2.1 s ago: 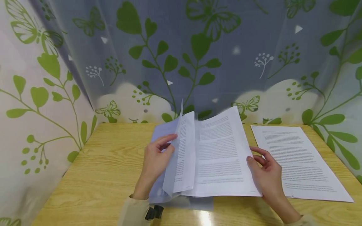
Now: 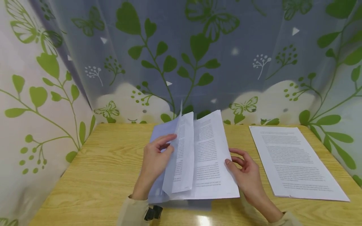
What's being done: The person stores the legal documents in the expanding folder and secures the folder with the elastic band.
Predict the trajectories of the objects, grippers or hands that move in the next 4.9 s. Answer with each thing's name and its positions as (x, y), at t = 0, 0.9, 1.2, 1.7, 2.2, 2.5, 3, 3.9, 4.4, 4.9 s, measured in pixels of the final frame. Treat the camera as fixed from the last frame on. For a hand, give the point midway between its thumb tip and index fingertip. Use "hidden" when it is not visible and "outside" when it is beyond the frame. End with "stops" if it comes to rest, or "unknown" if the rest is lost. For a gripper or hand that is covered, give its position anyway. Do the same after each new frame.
stack of printed white documents: (204, 157) (200, 157) (199, 158) (197, 158) stops
right hand: (224, 153) (220, 154) (218, 154) (215, 155) (213, 154) (210, 155) (204, 156) (197, 161) (200, 162) (225, 155)

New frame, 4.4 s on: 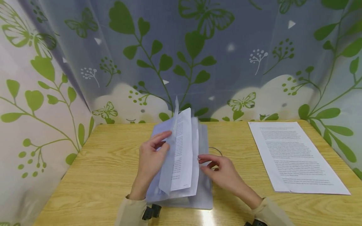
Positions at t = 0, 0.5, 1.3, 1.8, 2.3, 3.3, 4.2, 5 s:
stack of printed white documents: (292, 154) (292, 154) (292, 154) (292, 154) (292, 154) (289, 158) (278, 147) (253, 150)
right hand: (199, 160) (224, 152) (275, 146) (292, 147) (302, 151) (314, 162) (301, 148) (278, 148)

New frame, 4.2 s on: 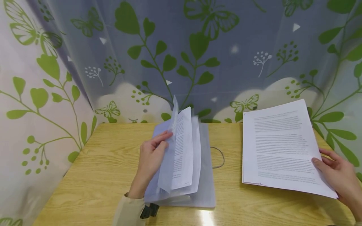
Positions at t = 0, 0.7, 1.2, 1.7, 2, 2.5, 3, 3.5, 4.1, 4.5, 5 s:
stack of printed white documents: (281, 149) (256, 152) (243, 155) (244, 156) (243, 156) (243, 158) (243, 158) (235, 153) (226, 152) (220, 151) (221, 155)
right hand: (304, 151) (280, 151) (267, 151) (267, 150) (268, 150) (267, 149) (266, 146) (258, 145) (250, 147) (245, 147) (244, 150)

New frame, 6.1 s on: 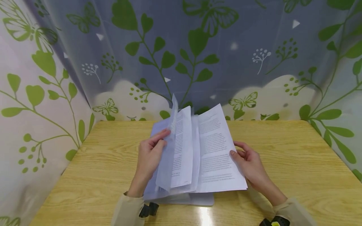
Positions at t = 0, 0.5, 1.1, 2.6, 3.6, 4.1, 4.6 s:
stack of printed white documents: (208, 152) (206, 153) (204, 155) (203, 157) (203, 157) stops
right hand: (228, 145) (230, 148) (226, 150) (215, 150) (211, 149) (207, 153) (202, 156)

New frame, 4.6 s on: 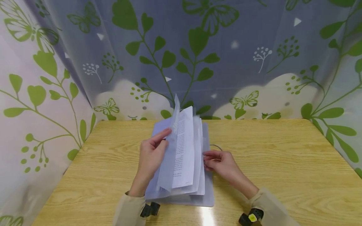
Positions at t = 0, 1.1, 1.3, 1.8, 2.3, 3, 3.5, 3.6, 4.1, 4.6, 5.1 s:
translucent lavender expanding folder: (173, 159) (176, 159) (176, 160) (177, 161) (178, 161) (180, 161) (187, 167) (188, 167) (189, 168) (189, 168) hidden
left hand: (169, 134) (186, 140) (192, 144) (200, 150) (204, 158) (172, 158) (174, 172) (175, 173) unknown
right hand: (203, 155) (226, 151) (222, 151) (220, 152) (218, 150) (214, 153) (207, 158) (207, 159) (204, 160) (203, 162) unknown

